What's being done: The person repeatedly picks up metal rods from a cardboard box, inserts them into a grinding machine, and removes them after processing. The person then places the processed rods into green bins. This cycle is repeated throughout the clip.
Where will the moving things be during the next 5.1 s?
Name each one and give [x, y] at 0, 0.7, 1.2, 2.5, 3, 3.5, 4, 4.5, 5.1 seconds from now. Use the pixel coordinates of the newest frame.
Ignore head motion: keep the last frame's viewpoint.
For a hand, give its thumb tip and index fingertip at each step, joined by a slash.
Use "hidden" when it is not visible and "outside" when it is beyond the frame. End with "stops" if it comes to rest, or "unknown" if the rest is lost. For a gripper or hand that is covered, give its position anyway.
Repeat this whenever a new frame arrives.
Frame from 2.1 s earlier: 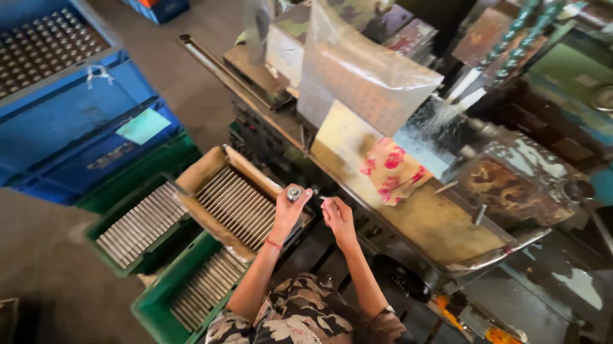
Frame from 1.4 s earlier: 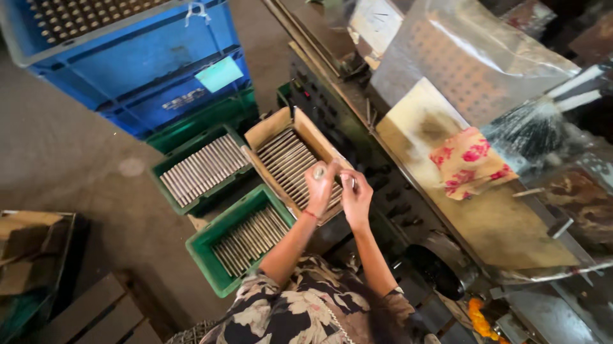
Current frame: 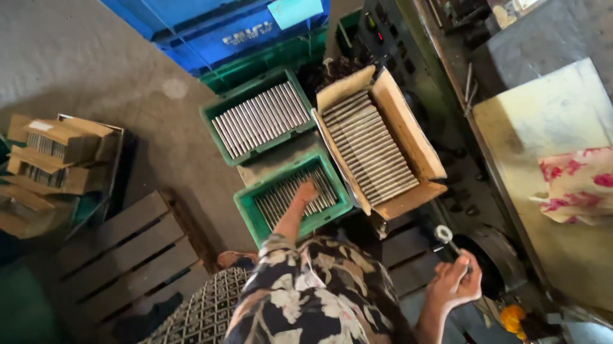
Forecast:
steel rod: hidden [322, 190] [358, 176] [475, 239] [459, 240] [484, 243] [580, 281] [547, 284] [489, 243]
ring-shaped metal drive clamp: [448, 240] [434, 238] [442, 208] [500, 239] [508, 233] [532, 238] [588, 283] [605, 293] [527, 247]
left hand: [326, 182]/[317, 176] [335, 182]/[330, 169] [365, 185]/[356, 188] [511, 251]/[503, 245] [519, 239]/[506, 236] [543, 252]/[532, 246] [607, 308]/[600, 293] outside/[606, 292] [544, 254]/[532, 247]
right hand: [466, 257]/[462, 253] [450, 256]/[447, 250] [456, 223]/[456, 217] [493, 246]/[498, 247] [509, 249]/[519, 252] [527, 259]/[543, 263] [573, 302]/[588, 296] [588, 323]/[563, 315] [517, 272]/[496, 281]

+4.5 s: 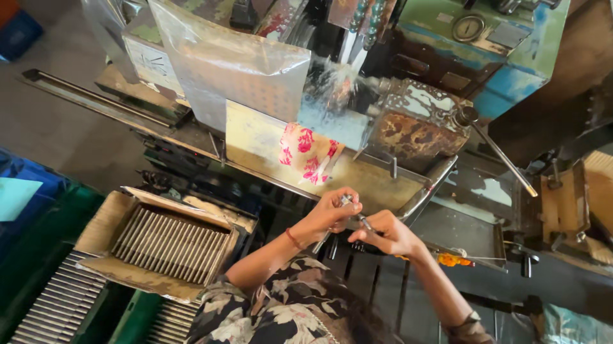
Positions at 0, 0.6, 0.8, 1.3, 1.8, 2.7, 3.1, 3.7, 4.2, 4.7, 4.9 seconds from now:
steel rod: [328, 231] [277, 237] [272, 233] [339, 123] [345, 102] [345, 99] [359, 80] [348, 85] [344, 76] stops
ring-shaped metal drive clamp: [352, 208] [302, 218] [301, 209] [351, 98] [346, 92] [337, 82] [340, 69] [330, 77] [325, 71] stops
ring-shaped metal drive clamp: hidden hidden hidden hidden hidden [328, 76] [334, 70] [323, 82] [316, 79] stops
left hand: [358, 207]/[354, 206] [308, 216]/[303, 217] [307, 209]/[303, 208] [354, 97]/[350, 99] [341, 73]/[337, 74] [344, 73]/[339, 73] [353, 68]/[345, 67] [339, 71]/[332, 74] [334, 67]/[325, 68] stops
right hand: [358, 234]/[354, 240] [312, 239]/[316, 254] [306, 231]/[321, 239] [492, 152]/[493, 159] [523, 170]/[520, 186] [535, 177]/[531, 188] [540, 175]/[534, 187] [535, 177]/[527, 189] [532, 174]/[525, 188] [532, 173]/[528, 186] [527, 174]/[523, 190]

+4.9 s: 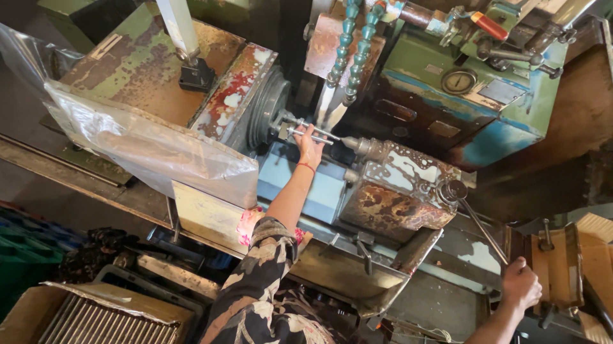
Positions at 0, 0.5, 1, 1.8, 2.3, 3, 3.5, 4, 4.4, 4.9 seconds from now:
steel rod: [311, 136] [315, 141] [258, 214] [133, 307] [127, 328] [133, 326] [94, 337] [124, 313] [136, 333] [88, 341]
ring-shaped metal drive clamp: [291, 130] [296, 129] [261, 209] [109, 308] [111, 339] [110, 341] [56, 343] [129, 306] [146, 325] [99, 334]
tailstock lever: [485, 231] [495, 242] [495, 242] hidden hidden hidden hidden hidden hidden hidden
small metal wrench: hidden hidden hidden [344, 240] [145, 313] [161, 308] [366, 223] hidden hidden hidden
left hand: [312, 118]/[300, 116] [310, 111]/[302, 118] [270, 216]/[266, 216] [97, 297]/[90, 294] [94, 319]/[86, 333] [90, 324]/[86, 329] [31, 341]/[49, 329] [140, 297]/[148, 302] [144, 315]/[140, 327] [94, 317]/[107, 334]
right hand: [521, 250]/[516, 264] [494, 293]/[502, 306] [437, 306]/[438, 311] [329, 245]/[328, 234] [133, 318]/[148, 313] [152, 307]/[165, 309] [354, 221]/[362, 230] [262, 263]/[256, 267] [171, 300]/[169, 313] [119, 322]/[120, 312]

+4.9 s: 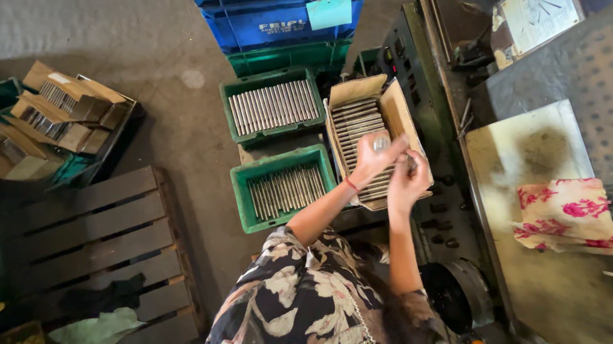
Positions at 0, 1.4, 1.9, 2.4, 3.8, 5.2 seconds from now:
steel rod: [380, 145] [297, 186] hidden hidden hidden hidden
steel rod: hidden hidden [304, 198] [381, 183] [397, 216] [470, 222]
ring-shaped metal drive clamp: [388, 148] [451, 242] [432, 241] [414, 193] [438, 213] [509, 218]
left hand: [404, 137]/[389, 153] [308, 200]/[312, 187] [312, 197]/[316, 192] [382, 185]/[390, 172] [450, 219]/[442, 216] [527, 228]/[516, 225]
right hand: [405, 155]/[410, 150] [461, 256]/[459, 257] [440, 255]/[442, 253] [428, 211]/[429, 203] [438, 229]/[447, 229] [498, 247]/[485, 257]

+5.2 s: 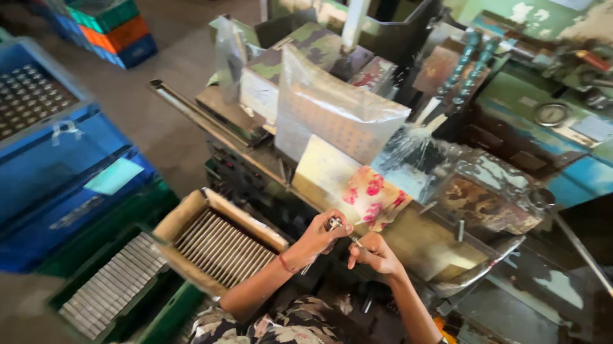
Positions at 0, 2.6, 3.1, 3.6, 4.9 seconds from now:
steel rod: hidden [403, 140] [408, 119] [345, 169] [222, 248]
steel rod: [316, 253] [418, 137] [425, 134] [425, 134] hidden
ring-shaped metal drive clamp: hidden [394, 134] [407, 111] [348, 167] [231, 243]
ring-shaped metal drive clamp: [340, 227] [400, 130] hidden hidden hidden
tailstock lever: [582, 252] hidden [564, 223] hidden hidden
left hand: [350, 227]/[346, 229] [417, 125]/[399, 121] [425, 113]/[417, 115] [359, 174]/[352, 179] [235, 228]/[233, 247]

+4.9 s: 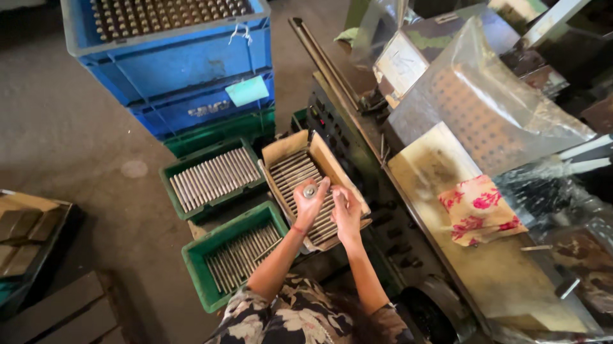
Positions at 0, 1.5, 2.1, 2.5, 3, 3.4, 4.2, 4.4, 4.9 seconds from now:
steel rod: [309, 192] [266, 249] [269, 238] hidden hidden hidden hidden hidden hidden
steel rod: hidden hidden hidden [262, 247] [305, 198] [349, 206] [340, 231] [344, 239] [360, 248]
ring-shaped metal drive clamp: [318, 191] [387, 242] [370, 250] [368, 253] [363, 223] [363, 203] [365, 219] [367, 227] [378, 243]
left hand: [327, 180]/[318, 195] [255, 202]/[254, 206] [267, 250]/[267, 250] [274, 234]/[267, 241] [307, 201]/[302, 201] [355, 208]/[360, 193] [374, 221]/[368, 220] [376, 232]/[370, 230] [390, 249]/[383, 245]
right hand: [337, 191]/[332, 189] [400, 256]/[400, 252] [381, 262]/[381, 256] [379, 265]/[378, 260] [376, 233]/[376, 227] [377, 216]/[375, 209] [378, 235]/[378, 239] [376, 244]/[384, 241] [388, 263]/[390, 259]

